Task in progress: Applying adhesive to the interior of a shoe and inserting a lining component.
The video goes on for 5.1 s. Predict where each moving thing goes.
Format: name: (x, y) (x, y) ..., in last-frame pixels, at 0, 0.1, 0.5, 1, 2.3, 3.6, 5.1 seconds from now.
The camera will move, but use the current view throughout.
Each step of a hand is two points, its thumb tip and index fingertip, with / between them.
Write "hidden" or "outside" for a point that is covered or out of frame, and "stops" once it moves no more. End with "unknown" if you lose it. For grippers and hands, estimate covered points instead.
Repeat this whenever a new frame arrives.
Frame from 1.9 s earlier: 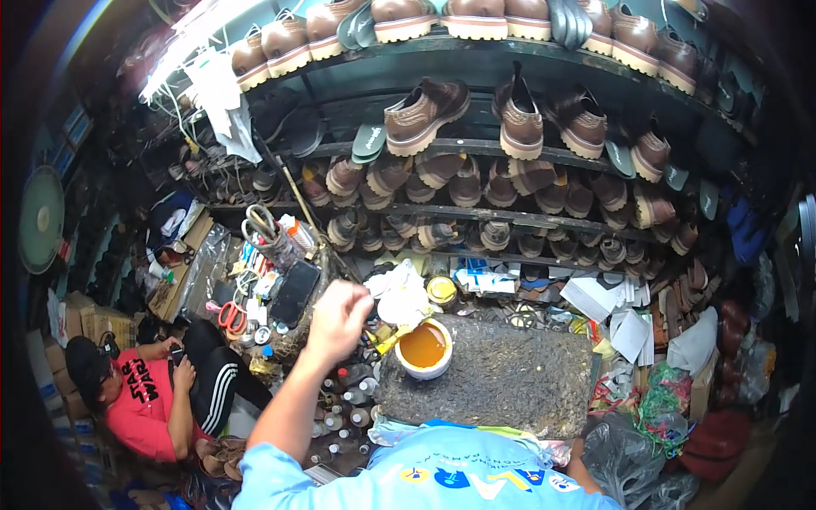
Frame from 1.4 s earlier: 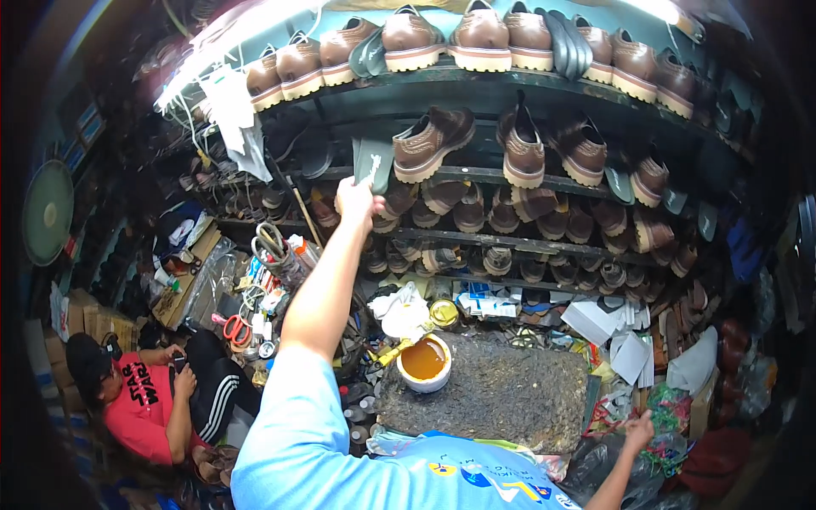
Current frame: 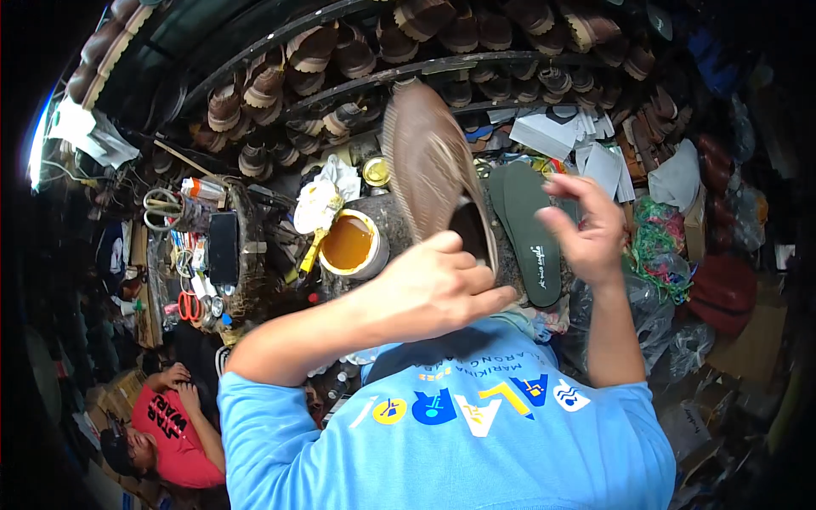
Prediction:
brown leather shoe: (436, 178) (455, 215) (462, 240) (462, 235) (456, 234) (457, 233) (440, 232)
yellow-handled glue brush: (312, 249) (312, 249) (312, 249) (312, 249) (312, 249) (310, 238) (290, 276)
left hand: (469, 308)/(506, 292) (484, 318)/(512, 304) (473, 247)/(468, 198) (451, 246)/(445, 205) (437, 223)/(428, 174) (283, 231)/(282, 241) (220, 239)/(232, 254)
right hand: (539, 217)/(547, 185) (493, 234)/(496, 189) (485, 244)/(472, 218) (476, 225)/(470, 214) (464, 207)/(448, 199) (461, 202)/(461, 196) (464, 204)/(440, 196)

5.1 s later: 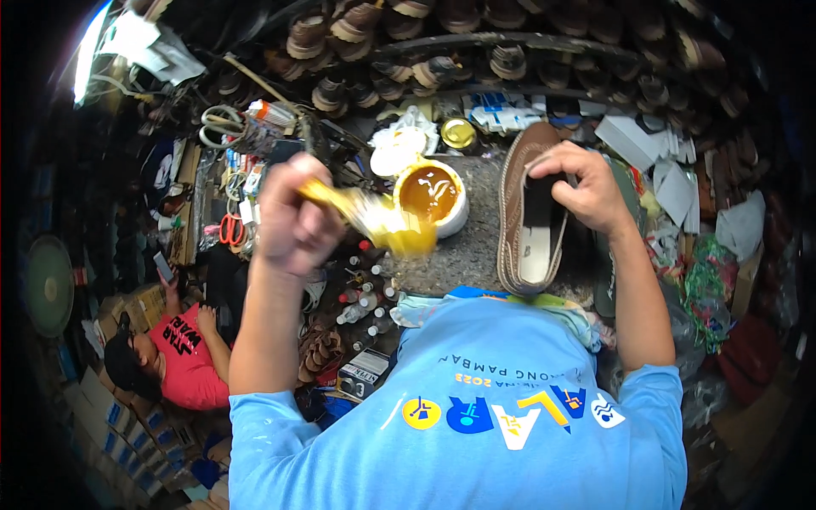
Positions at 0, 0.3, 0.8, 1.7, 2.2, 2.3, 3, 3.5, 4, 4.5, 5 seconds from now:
brown leather shoe: (532, 212) (534, 216) (535, 210) (531, 211) (538, 217) (537, 212) (542, 203) (542, 194) (537, 203) (542, 209) (548, 202)
yellow-handled glue brush: (370, 217) (209, 94) (396, 191) (376, 224) (275, 100) (329, 137) (546, 220) (551, 220) (555, 219) (548, 242) (545, 229)
left hand: (296, 161)/(306, 180) (110, 155)/(127, 166) (370, 182)/(371, 184) (311, 178)/(324, 202) (149, 159)/(188, 121) (179, 192)/(234, 144) (554, 252)/(544, 254) (550, 233)/(546, 229) (554, 235)/(544, 238) (545, 265)/(537, 270) (548, 227)/(542, 230)
right hand: (560, 190)/(539, 175) (565, 198)/(548, 186) (564, 195)/(541, 179) (561, 195)/(537, 181) (568, 197)/(545, 182) (564, 194)/(538, 177) (565, 201)/(530, 183) (567, 198)/(533, 184) (552, 197)/(518, 185) (556, 198)/(523, 184) (568, 200)/(534, 187)

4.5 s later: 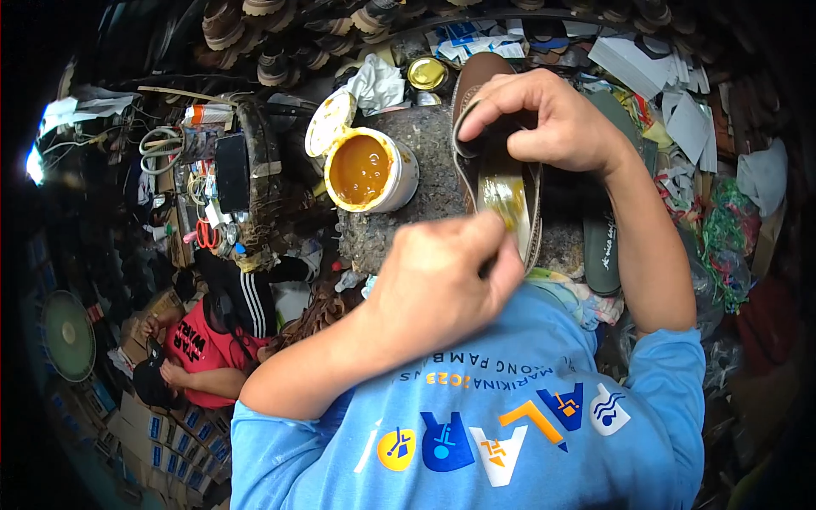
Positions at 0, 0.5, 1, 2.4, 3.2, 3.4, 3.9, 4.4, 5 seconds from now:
brown leather shoe: (497, 163) (504, 153) (491, 152) (500, 168) (496, 161) (485, 157) (486, 155) (491, 130) (512, 141)
yellow-handled glue brush: (504, 214) (499, 197) (494, 180) (510, 219) (496, 246) (482, 172) (481, 211) hidden hidden
left hand: (501, 246)/(489, 254) (500, 195)/(496, 195) (491, 240)/(496, 234) (470, 243)/(498, 233) (469, 308)/(482, 284) (478, 234)/(474, 238) (473, 263)/(470, 262) (483, 215)/(483, 205) (470, 198)/(469, 194)
right hand: (515, 146)/(465, 135) (534, 147)/(482, 136) (537, 146)/(487, 133) (493, 146)/(447, 137) (500, 129)/(455, 117) (487, 127)/(441, 117) (487, 126)/(443, 114) (536, 128)/(482, 116) (533, 126)/(478, 114)

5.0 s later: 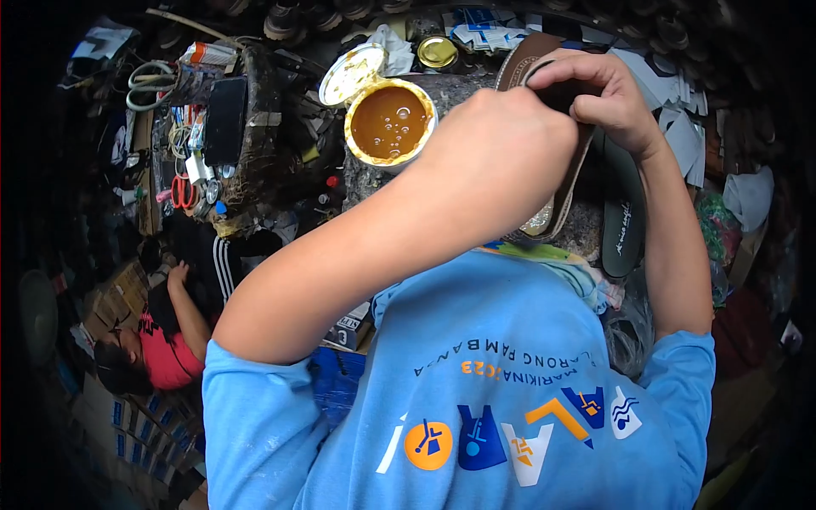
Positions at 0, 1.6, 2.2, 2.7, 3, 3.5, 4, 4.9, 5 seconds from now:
brown leather shoe: (561, 121) (506, 125) (512, 130) (523, 130) (507, 134) (505, 131) (505, 132) (534, 140) (533, 142)
yellow-handled glue brush: hidden (535, 124) (557, 143) (557, 163) (557, 176) (536, 135) (537, 159) (591, 66) (276, 44)
left hand: (522, 166)/(522, 162) (524, 180)/(516, 155) (528, 208)/(523, 190) (521, 137)/(515, 128) (522, 237)/(543, 199) (517, 180)/(524, 155) (519, 203)/(527, 183) (178, 313)/(203, 211) (180, 204)/(200, 164)
right hand: (581, 112)/(534, 89) (550, 103)/(499, 78) (547, 105)/(504, 82) (544, 102)/(503, 78) (544, 104)/(502, 81) (540, 106)/(497, 86) (534, 104)/(496, 83) (574, 104)/(534, 88) (575, 107)/(533, 98)

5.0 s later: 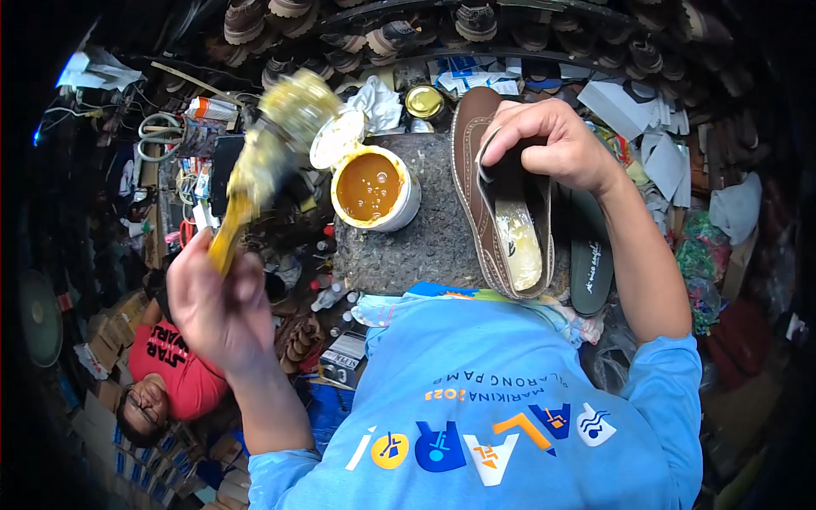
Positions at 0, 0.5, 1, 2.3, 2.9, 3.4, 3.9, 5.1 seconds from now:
brown leather shoe: (504, 194) (511, 197) (511, 197) (511, 197) (499, 189) (509, 181) (508, 236) (527, 288)
dark green insole with white lettering: (589, 229) (589, 229) (589, 229) (638, 226) (456, 31) (492, 281) (468, 149) (492, 109)
yellow-handled glue brush: (261, 166) (361, 182) stops
left hand: (198, 261)/(212, 228) (297, 210)/(310, 196) (389, 228)/(389, 212) (496, 228)/(517, 202) (421, 232)/(473, 56) (467, 318)/(513, 279) (388, 258)/(397, 145) (492, 235)/(489, 212)
right hand: (533, 162)/(492, 159) outside/(621, 498) outside (622, 301)/(663, 265) (538, 214)/(518, 182) (512, 162)/(530, 154) (540, 257)/(558, 238) (513, 297)/(552, 266)

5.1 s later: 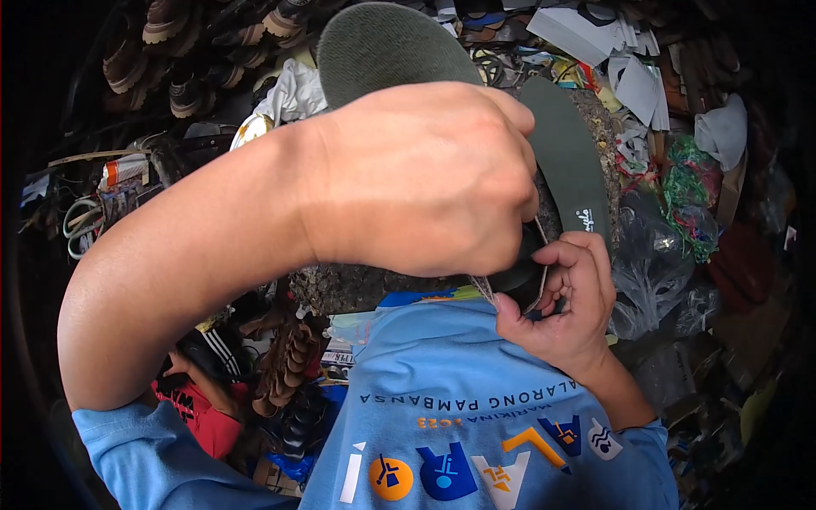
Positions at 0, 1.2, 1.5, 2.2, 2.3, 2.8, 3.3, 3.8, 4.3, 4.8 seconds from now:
brown leather shoe: (513, 268) (484, 193) (460, 145) (460, 144) (467, 145) (440, 123) (458, 125) (456, 110) (456, 111) (458, 120)
dark green insole with white lettering: (414, 79) (435, 135) (465, 167) (460, 170) (448, 148) (421, 137) hidden hidden hidden hidden
left hand: (456, 252)/(445, 222) (432, 153)/(390, 114) (455, 227)/(453, 192) (430, 179)/(446, 150) (439, 168)/(435, 132) (564, 192)/(483, 199) (560, 162)/(482, 185) (559, 143)/(472, 166) (538, 140)/(466, 158) unknown
right hand: (499, 297)/(539, 254) (463, 286)/(468, 284) (450, 278)/(450, 265) (445, 268)/(448, 260) (444, 262)/(447, 256) (416, 250)/(406, 231) (422, 249)/(415, 231) (429, 231)/(422, 214) (435, 229)/(434, 213) (439, 231)/(436, 219)

